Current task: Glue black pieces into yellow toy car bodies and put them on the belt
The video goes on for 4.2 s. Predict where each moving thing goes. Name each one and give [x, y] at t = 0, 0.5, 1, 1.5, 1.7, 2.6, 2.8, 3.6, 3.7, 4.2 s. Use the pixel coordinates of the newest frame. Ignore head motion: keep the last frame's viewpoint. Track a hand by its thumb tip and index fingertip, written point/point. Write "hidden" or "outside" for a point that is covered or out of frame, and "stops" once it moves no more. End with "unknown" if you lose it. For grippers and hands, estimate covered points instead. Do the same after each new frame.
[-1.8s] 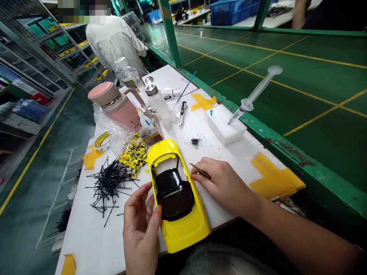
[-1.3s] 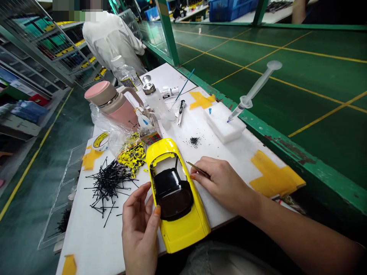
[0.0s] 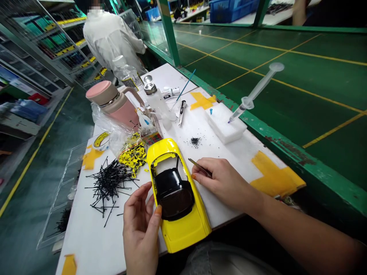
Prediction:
metal tweezers: [200, 167] [199, 167] [199, 166] [197, 167] [197, 167] [201, 192] [203, 193] stops
right hand: [195, 174]/[196, 181] [195, 174]/[196, 181] [196, 175]/[197, 182] [195, 175]/[200, 182] [195, 174]/[199, 182] [205, 187]/[193, 188] [208, 187]/[193, 187] [207, 187]/[190, 183] stops

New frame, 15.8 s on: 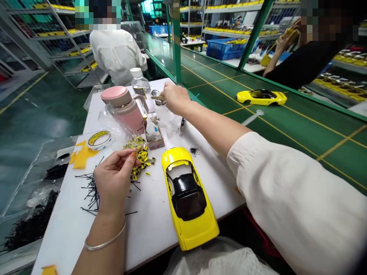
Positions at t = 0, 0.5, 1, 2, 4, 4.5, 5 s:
yellow toy car body: [187, 196] [187, 196] [187, 196] [187, 196] [279, 105] hidden hidden
yellow toy car body: [261, 98] [261, 98] [261, 98] [261, 98] [261, 98] [281, 131] hidden
metal tweezers: [159, 98] [178, 143] [209, 216] [191, 94] hidden hidden hidden
white tissue: hidden [210, 182] [195, 188] [181, 121] [184, 128] stops
left hand: [136, 154]/[136, 151] [165, 169]/[165, 169] [177, 173]/[175, 179] [170, 169]/[172, 162] unknown
right hand: [167, 95]/[162, 98] [219, 167]/[209, 173] [222, 205]/[202, 188] [191, 100]/[187, 99] [286, 112]/[289, 109] unknown

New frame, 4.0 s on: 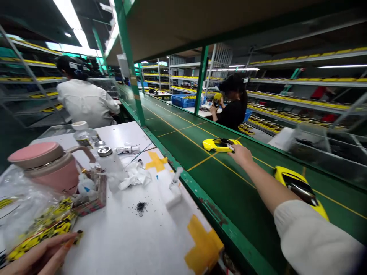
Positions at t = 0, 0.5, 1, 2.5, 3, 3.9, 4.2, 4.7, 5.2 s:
yellow toy car body: [300, 192] [268, 206] [204, 234] outside outside stops
metal tweezers: hidden hidden hidden hidden hidden [182, 271] [187, 251] outside hidden
clear glue syringe: [177, 176] [177, 176] [177, 176] [177, 176] [186, 183] [200, 191] [195, 219] outside outside

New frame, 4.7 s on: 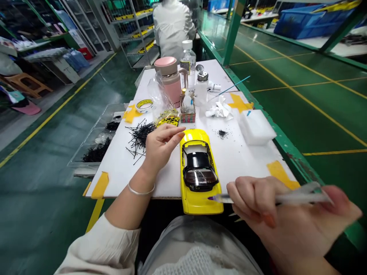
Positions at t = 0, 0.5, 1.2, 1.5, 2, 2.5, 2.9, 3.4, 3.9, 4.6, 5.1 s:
metal tweezers: [296, 177] [267, 200] [267, 198] [294, 192] [310, 187] [297, 180] [298, 174] [294, 178] [292, 167] [290, 156] hidden
clear glue syringe: [270, 199] [239, 203] [236, 201] [256, 196] [268, 192] [258, 189] [259, 184] [261, 186] [312, 150] [271, 152] [332, 109]
thin black plastic piece: [185, 131] [176, 133] [174, 132] [175, 131] [173, 132] [174, 132] [174, 131] [173, 132] [176, 131] [172, 133] [163, 123]
left hand: [184, 133]/[185, 129] [177, 133]/[181, 136] [175, 132]/[179, 136] [174, 131]/[178, 135] [173, 131]/[177, 133] [173, 130]/[176, 135] [173, 130]/[176, 134] [172, 130]/[175, 132] [173, 134]/[176, 132] [175, 134]/[171, 131] [163, 128]/[164, 124]
right hand: [346, 183]/[282, 227] [283, 204]/[241, 225] [281, 202]/[241, 223] [310, 191]/[267, 218] [326, 184]/[285, 213] [313, 185]/[264, 215] [309, 180]/[269, 211] [313, 184]/[270, 226] outside/[319, 172] [314, 141]/[283, 170] outside/[312, 111]

